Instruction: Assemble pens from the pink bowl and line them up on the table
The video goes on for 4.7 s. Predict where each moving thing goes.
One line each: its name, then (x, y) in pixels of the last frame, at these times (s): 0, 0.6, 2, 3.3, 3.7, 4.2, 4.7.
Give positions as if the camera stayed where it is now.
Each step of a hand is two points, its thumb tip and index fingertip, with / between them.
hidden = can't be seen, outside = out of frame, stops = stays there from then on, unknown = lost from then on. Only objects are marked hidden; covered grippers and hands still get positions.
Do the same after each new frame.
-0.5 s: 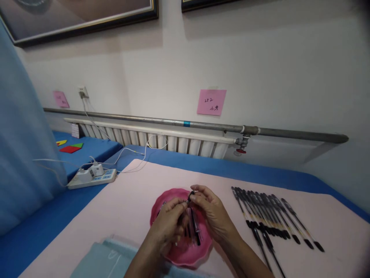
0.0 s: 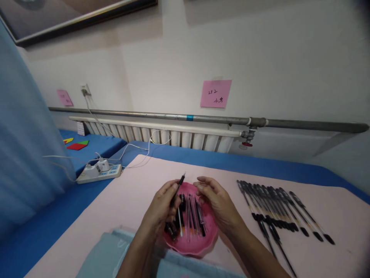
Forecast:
black gel pen: (176, 192) (146, 188) (161, 188) (182, 199) (181, 198) (178, 194) (179, 193)
left hand: (179, 184)/(182, 184) (150, 174)/(147, 175) (165, 178)/(165, 179) (187, 187)/(186, 192) (185, 186)/(184, 191) (184, 184)/(184, 190) (181, 184)/(182, 189)
right hand: (197, 185)/(197, 180) (192, 202)/(188, 205) (168, 209)/(162, 209) (189, 177)/(189, 181) (186, 178)/(186, 182) (191, 171)/(182, 175) (193, 170)/(182, 174)

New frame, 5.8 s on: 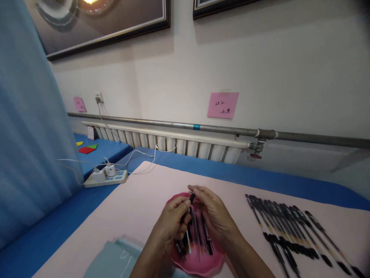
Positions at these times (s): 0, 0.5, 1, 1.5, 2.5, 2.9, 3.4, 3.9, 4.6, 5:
black gel pen: (187, 208) (187, 210) (186, 207) (187, 210) (172, 206) (209, 240) (247, 265) (244, 260) (270, 267) outside
black pen cap: hidden hidden hidden hidden (187, 228) (266, 231) (265, 239) (251, 243) hidden hidden
left hand: (192, 197)/(192, 201) (192, 198)/(192, 204) (191, 198)/(192, 202) (192, 199)/(192, 205) (176, 191)/(178, 197) (217, 229)/(216, 233) (246, 266)/(243, 265) (244, 262)/(241, 261) (245, 248)/(239, 239) (239, 245)/(234, 238)
right hand: (193, 189)/(192, 189) (192, 191)/(191, 190) (193, 191)/(191, 189) (192, 191)/(191, 195) (191, 236)/(182, 232) (268, 230)/(270, 219) (266, 245)/(268, 229) (253, 247)/(253, 228) (265, 272)/(257, 269) outside

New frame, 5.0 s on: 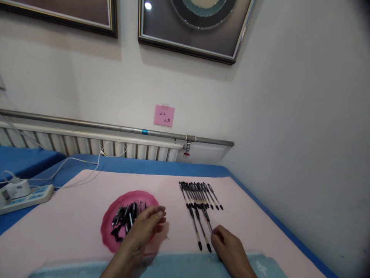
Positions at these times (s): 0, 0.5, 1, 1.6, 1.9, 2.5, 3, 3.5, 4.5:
black gel pen: (209, 224) (205, 223) (198, 217) stops
left hand: (165, 210)/(165, 209) (166, 212)/(165, 211) (105, 189)/(105, 189) (109, 192)/(111, 193) (121, 202)/(124, 205) (134, 217)/(133, 217) (130, 222)/(128, 223) (129, 222)/(130, 222) (137, 203)/(137, 201)
right hand: (215, 235)/(216, 241) (209, 231)/(210, 238) (193, 225)/(193, 222) (145, 197)/(144, 204) (153, 193)/(150, 200) (152, 202)/(149, 208) (143, 213)/(144, 215) (145, 209)/(143, 214) (155, 177)/(156, 181)

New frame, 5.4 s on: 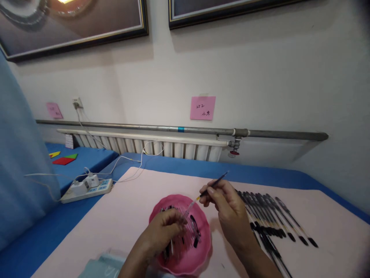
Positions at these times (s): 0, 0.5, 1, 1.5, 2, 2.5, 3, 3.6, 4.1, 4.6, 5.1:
clear pen barrel: (185, 214) (178, 223) (159, 210) (159, 208) (163, 210) (173, 216) (186, 223) (185, 220) (184, 218) (174, 207) (176, 209)
black ink refill: (212, 185) (183, 196) (158, 186) (157, 186) (163, 187) (176, 196) (192, 208) hidden hidden hidden hidden
black rubber pen grip: (196, 242) (196, 242) (196, 242) (196, 242) (193, 222) (191, 201) (199, 192) (192, 198) (189, 201) (177, 192) (180, 194)
left hand: (184, 229)/(186, 225) (183, 214)/(184, 211) (162, 200)/(162, 199) (162, 199)/(161, 198) (167, 202)/(166, 202) (179, 210)/(177, 215) (191, 224)/(188, 231) (189, 220)/(186, 225) (189, 219)/(186, 224) (179, 209)/(179, 208) (179, 212)/(180, 210)
right hand: (210, 185)/(208, 186) (196, 192)/(195, 188) (196, 208)/(193, 215) (204, 232)/(197, 240) (197, 237)/(194, 241) (193, 202)/(190, 205) (201, 187)/(200, 186) (193, 195)/(194, 189) (188, 203)/(189, 195) (203, 219)/(199, 228) (198, 233)/(195, 245)

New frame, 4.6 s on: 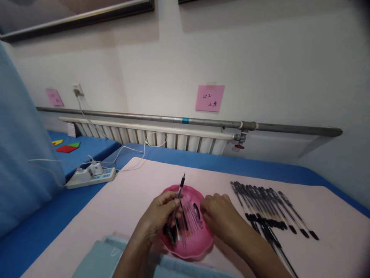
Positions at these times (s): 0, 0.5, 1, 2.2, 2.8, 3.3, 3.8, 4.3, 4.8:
clear pen barrel: (179, 196) (180, 198) (179, 200) (192, 206) stops
black rubber pen grip: (182, 182) (184, 184) (184, 185) (198, 194) stops
silver pen tip cone: hidden hidden hidden (207, 180) (201, 186) stops
left hand: (184, 198)/(183, 197) (183, 202)/(184, 200) (181, 202)/(184, 200) (195, 209)/(195, 212) (193, 209)/(195, 210) (196, 209)/(195, 210) (195, 207)/(196, 206) (194, 208)/(196, 210) (194, 208)/(195, 210)
right hand: (206, 209)/(202, 217) (200, 222)/(197, 232) (202, 217)/(201, 226) (209, 179)/(206, 178) (202, 185)/(200, 184) (200, 188)/(199, 188) (200, 184)/(194, 184) stops

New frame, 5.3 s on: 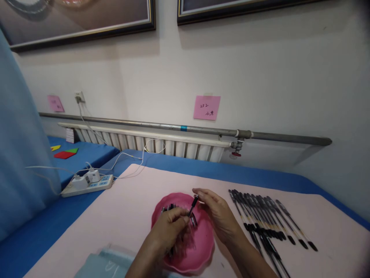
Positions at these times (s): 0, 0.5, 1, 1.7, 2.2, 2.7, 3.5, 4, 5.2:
clear pen barrel: (190, 212) (189, 211) (188, 210) (196, 201) (197, 201) (197, 201) (197, 200) (200, 198) (196, 199)
left hand: (189, 217)/(193, 218) (187, 217)/(193, 218) (186, 215)/(192, 216) (155, 216)/(159, 218) (161, 218)/(163, 214) (159, 227)/(162, 225) (167, 235)/(168, 237) (172, 242)/(173, 236) (187, 216)/(181, 205)
right hand: (198, 192)/(194, 191) (196, 193)/(195, 195) (196, 193)/(196, 198) (201, 188)/(203, 193) (202, 188)/(203, 194) (202, 188)/(203, 194) (201, 189)/(202, 195) (202, 188)/(204, 195) (206, 187)/(205, 190)

